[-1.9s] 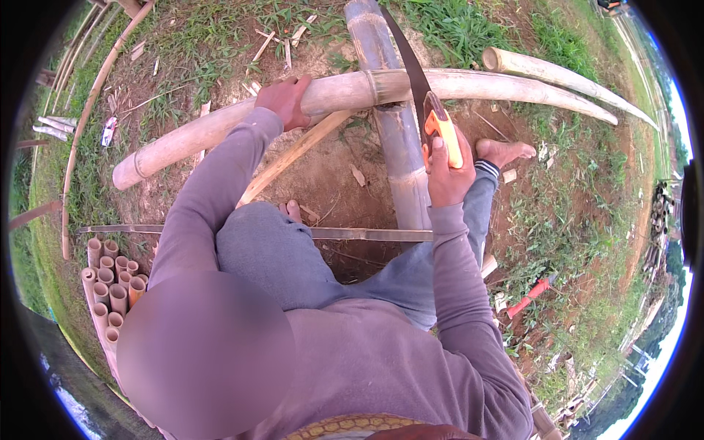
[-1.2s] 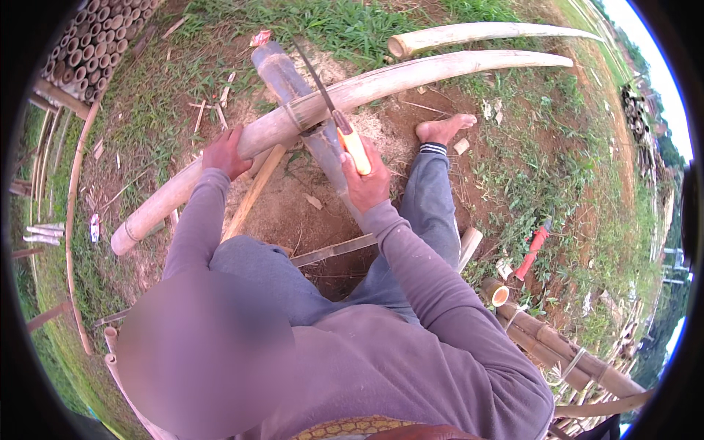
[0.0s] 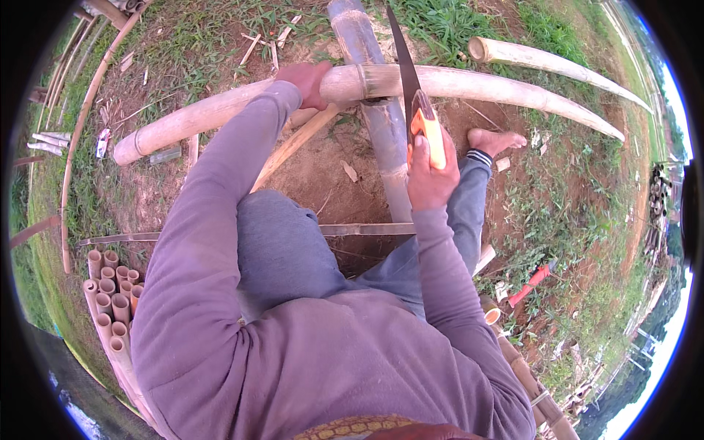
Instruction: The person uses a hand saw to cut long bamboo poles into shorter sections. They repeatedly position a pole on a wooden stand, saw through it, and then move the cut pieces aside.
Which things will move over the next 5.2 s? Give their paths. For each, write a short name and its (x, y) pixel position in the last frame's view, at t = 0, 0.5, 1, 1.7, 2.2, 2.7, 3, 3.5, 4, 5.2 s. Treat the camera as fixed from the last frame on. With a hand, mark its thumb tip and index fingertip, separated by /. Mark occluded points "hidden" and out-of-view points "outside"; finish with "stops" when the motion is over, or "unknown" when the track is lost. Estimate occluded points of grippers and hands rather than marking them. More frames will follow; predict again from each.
hand saw with orange handle: (416, 99) (418, 116) (420, 116) (413, 72) (414, 70) (412, 68) (431, 135) (426, 117) (420, 106) (436, 141)
pale bamboo pole section: (255, 97) (252, 99) (242, 109) (256, 106) (255, 109) (256, 106) stops
cracked bamboo pole length: (528, 95) (522, 88) (515, 79) (519, 83) (518, 86) (519, 80) (513, 78) (514, 77) (512, 76) (507, 74)
left hand: (321, 106)/(325, 70) (324, 106)/(325, 70) (324, 108)/(324, 73) (330, 107)/(334, 67) (330, 110)/(336, 69) (330, 103)/(334, 62) (332, 108)/(336, 67) (333, 109)/(337, 68) (333, 109)/(338, 67) (338, 108)/(343, 70)
right hand: (416, 148)/(435, 130) (425, 168)/(440, 152) (430, 166)/(441, 150) (424, 113)/(434, 97) (429, 109)/(436, 98) (431, 110)/(439, 98) (447, 184)/(455, 166) (444, 172)/(454, 156) (438, 158)/(448, 143) (458, 199)/(461, 182)

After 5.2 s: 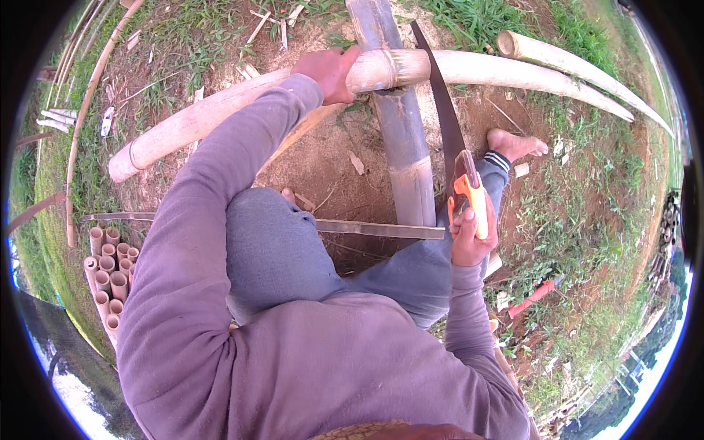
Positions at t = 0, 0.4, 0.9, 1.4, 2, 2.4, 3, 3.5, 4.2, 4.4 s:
hand saw with orange handle: (453, 143) (437, 59) (436, 78) (441, 112) (450, 175) (433, 74) (446, 108) (434, 64) (445, 164) (430, 68)
pale bamboo pole section: (262, 88) (258, 83) (243, 93) (289, 90) (293, 92) (273, 80) (273, 84) (273, 84) (256, 83) (259, 85)
right hand: (469, 211)/(476, 191) (455, 114)/(463, 102) (453, 128)/(461, 116) (455, 164)/(465, 149) (459, 219)/(470, 200) (448, 120)/(457, 106) (463, 167)/(475, 150) (449, 103)/(456, 93) (453, 208)/(464, 191) (443, 123)/(456, 110)

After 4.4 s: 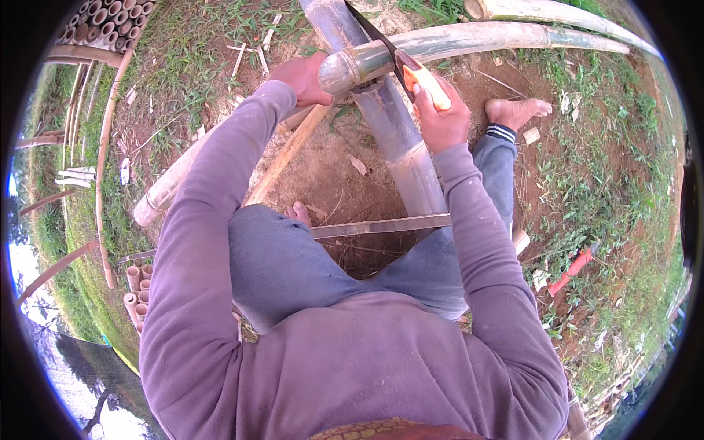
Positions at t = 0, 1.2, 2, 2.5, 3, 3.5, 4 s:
hand saw with orange handle: (394, 53) (421, 128) (414, 105) stops
pale bamboo pole section: (242, 115) (317, 85) (277, 63) hidden (503, 357) (477, 366) (424, 384)
cracked bamboo pole length: (517, 35) (484, 32) (517, 64) stops
left hand: (327, 100)/(319, 65) (320, 106)/(310, 63) (302, 81)/(285, 23) unknown
right hand: (419, 103)/(430, 86) (436, 173)/(452, 152) (410, 179)/(435, 151) unknown

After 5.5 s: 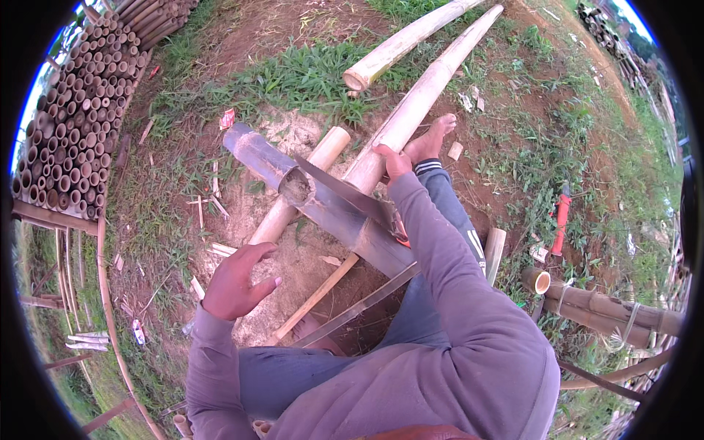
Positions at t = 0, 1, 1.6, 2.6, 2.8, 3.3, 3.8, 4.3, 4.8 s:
cracked bamboo pole length: (424, 93) (412, 95) (463, 84) (396, 146) (507, 101) hidden hidden hidden hidden
left hand: (278, 282)/(272, 246) (298, 278)/(294, 245) (361, 270)/(326, 201) (145, 345)/(141, 317) (164, 291)/(165, 267) (171, 264)/(176, 249) unknown
right hand: (373, 148)/(383, 150) (347, 159)/(367, 167) (426, 130)/(406, 122) (280, 275)/(268, 244) (246, 415)/(238, 320) outside unknown

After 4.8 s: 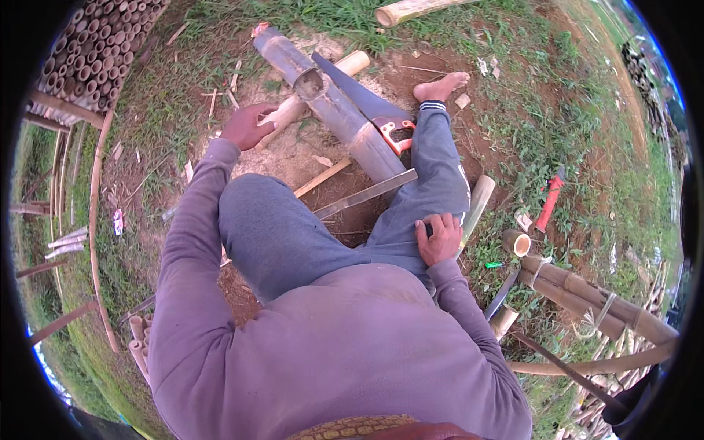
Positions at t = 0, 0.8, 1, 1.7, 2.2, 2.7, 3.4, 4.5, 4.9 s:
long bamboo pole: (429, 4) (429, 4) (429, 4) (479, 4) (520, 17) (333, 42) (247, 126) (235, 143) (201, 163)
left hand: (276, 128)/(276, 109) (266, 189)/(263, 181) (268, 188)/(264, 180) (258, 187)/(253, 182) (425, 95)/(410, 72) (219, 210)/(233, 173) (165, 250)/(175, 235) (185, 210)/(195, 203) (159, 219)/(166, 210)
right hand: (419, 227)/(426, 221) (373, 137)/(382, 125) (397, 63)/(404, 70) (447, 47)/(442, 53) (398, 114)/(393, 116) (443, 54)/(424, 71) (253, 143)/(251, 161) (393, 39)/(394, 56) (350, 32)/(353, 42)

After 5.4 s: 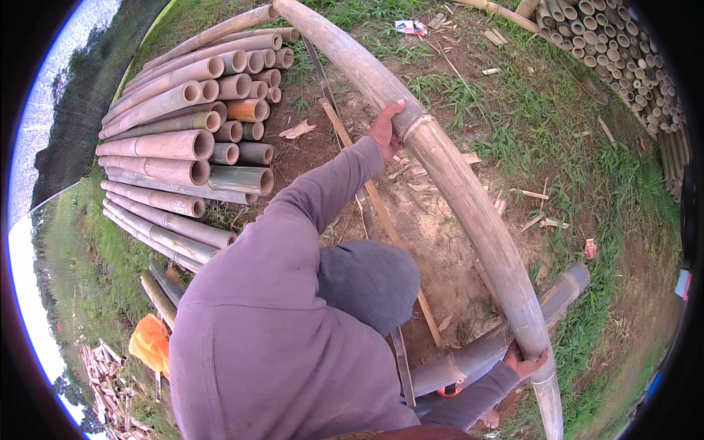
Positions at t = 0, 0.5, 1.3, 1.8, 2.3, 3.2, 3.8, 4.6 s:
long bamboo pole: (479, 214) (483, 217) (467, 225) stops
long dark bamboo strip: (361, 209) (361, 209) (368, 224) (387, 205) (433, 237) (405, 196) (394, 172) (456, 203)
flat tan bamboo strip: (382, 214) (382, 214) (400, 221) (388, 219) stops
left hand: (402, 103)/(409, 107) (399, 95)/(414, 96) (366, 169)/(359, 170) (383, 173)/(384, 178) (414, 183)/(419, 192) (353, 82)/(358, 78) (328, 65)/(328, 59) (423, 147)/(433, 129)
right hand: (549, 352)/(540, 340) (555, 370)/(551, 358) (414, 309)/(433, 300) (427, 342)/(442, 347) (480, 415)/(493, 421) (467, 349)/(484, 337) (448, 280)/(463, 265) (467, 240)/(481, 232)

